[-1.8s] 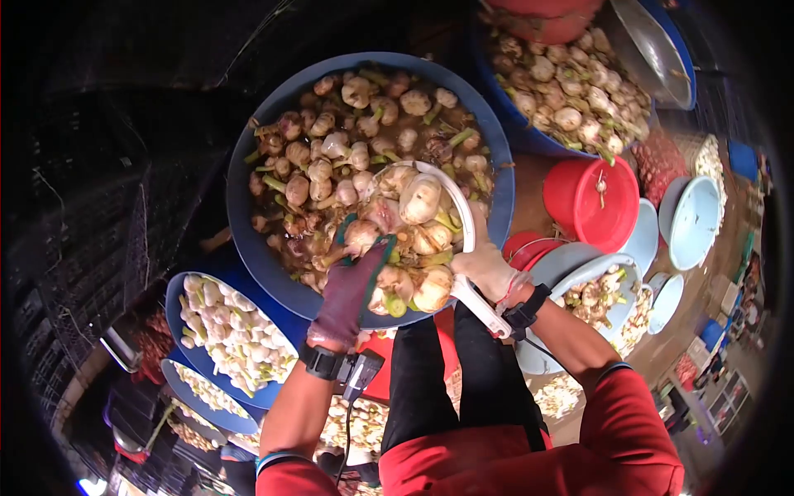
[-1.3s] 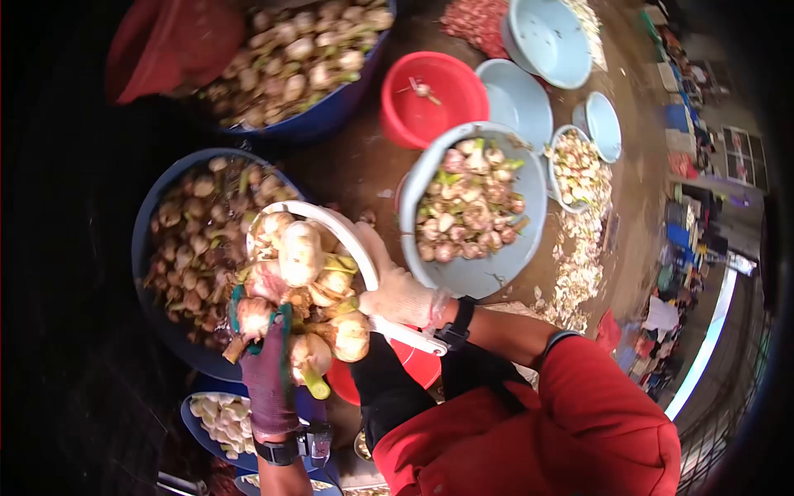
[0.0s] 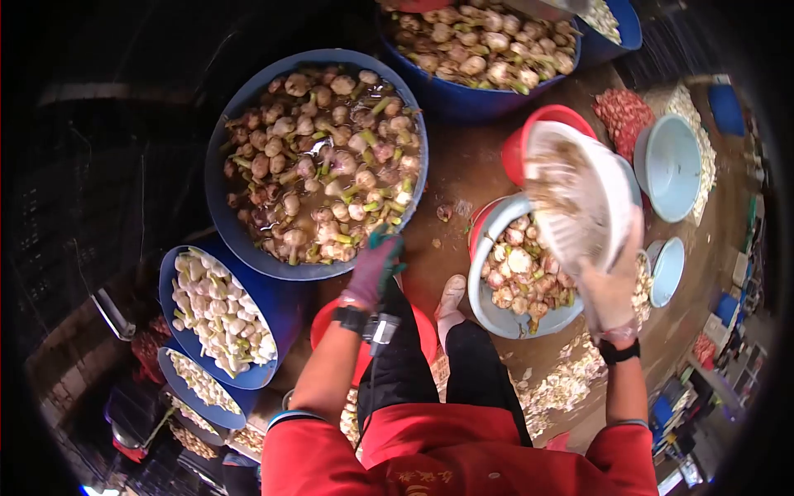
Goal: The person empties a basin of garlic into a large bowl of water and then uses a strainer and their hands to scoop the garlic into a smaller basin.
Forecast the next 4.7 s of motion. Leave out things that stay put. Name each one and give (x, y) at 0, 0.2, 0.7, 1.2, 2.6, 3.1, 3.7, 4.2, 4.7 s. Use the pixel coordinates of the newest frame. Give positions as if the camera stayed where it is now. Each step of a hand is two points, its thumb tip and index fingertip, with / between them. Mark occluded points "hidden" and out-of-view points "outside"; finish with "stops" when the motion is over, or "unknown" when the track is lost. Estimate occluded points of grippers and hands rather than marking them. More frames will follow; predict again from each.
white plastic strainer: (576, 198) (384, 148) (358, 133) (365, 148) (337, 154) (349, 158) (615, 271) (632, 278) (556, 227)
scoop of wet garlic bulbs: hidden hidden hidden hidden (311, 180) (314, 177) (575, 277) hidden hidden
left hand: (395, 239)/(388, 227) (306, 235)/(303, 233) (281, 232)/(288, 236) (302, 215)/(310, 219) (296, 191)/(285, 172) (279, 187)/(274, 154) (555, 281)/(551, 232) (496, 301)/(482, 275) (472, 301)/(453, 283)
right hand: (584, 259)/(628, 208) (420, 187)/(428, 117) (372, 159)/(373, 113) (371, 160)/(375, 122) (351, 174)/(359, 130) (365, 214)/(388, 154) (601, 311)/(636, 284) (621, 311)/(654, 288) (584, 275)/(603, 220)

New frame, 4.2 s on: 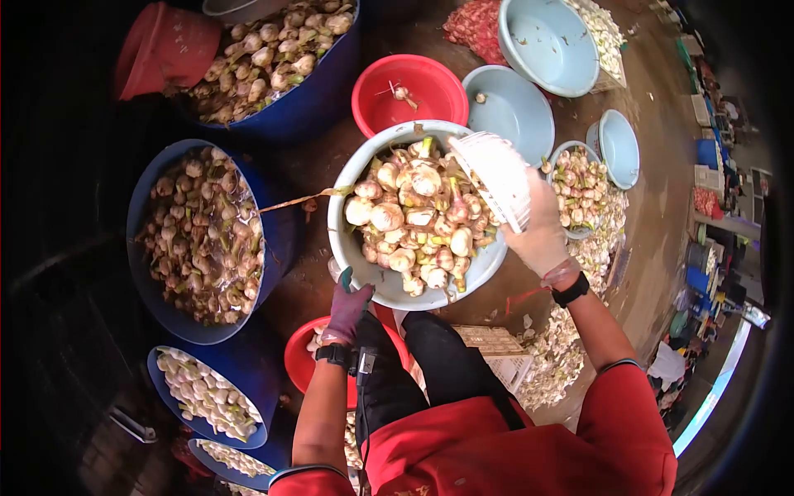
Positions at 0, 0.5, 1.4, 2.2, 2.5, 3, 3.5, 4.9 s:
white plastic strainer: (494, 177) (346, 176) (252, 206) (247, 224) (231, 216) (297, 214) (435, 195) (497, 133)
scoop of wet garlic bulbs: hidden hidden hidden (208, 257) (172, 252) (227, 225) (420, 238) hidden
left hand: (370, 284)/(351, 264) (349, 294)/(334, 284) (220, 298)/(223, 303) (201, 263)/(203, 256) (162, 256)/(162, 243) (214, 254)/(206, 216) (406, 254)/(386, 229) (337, 254)/(305, 241)
right hand: (509, 223)/(533, 171) (345, 224)/(347, 150) (233, 230)/(218, 197) (218, 240)/(211, 206) (191, 241)/(184, 206) (238, 247)/(259, 167) (469, 221)/(461, 188) (527, 165)/(513, 167)

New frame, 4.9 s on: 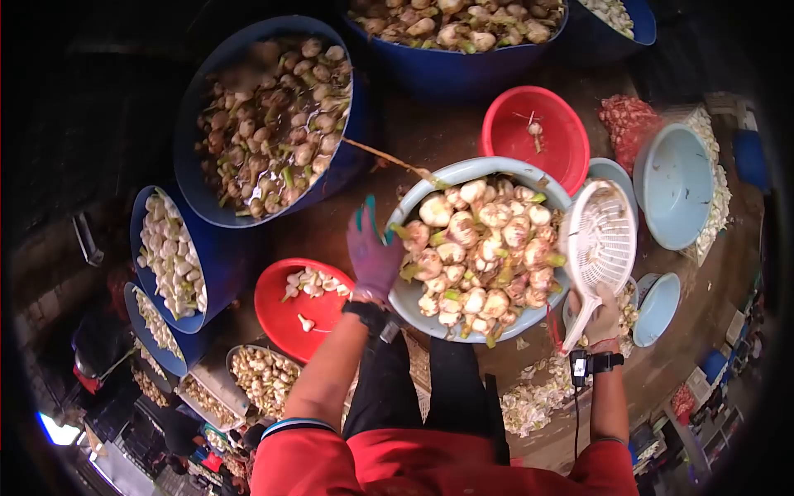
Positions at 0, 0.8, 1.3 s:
white plastic strainer: (600, 238) (378, 59) (272, 69)
left hand: (392, 234)/(373, 201) (391, 349)/(392, 343) (401, 304)/(391, 292)
right hand: (603, 285)/(590, 276) (433, 122)/(418, 129) (600, 212)/(592, 214)

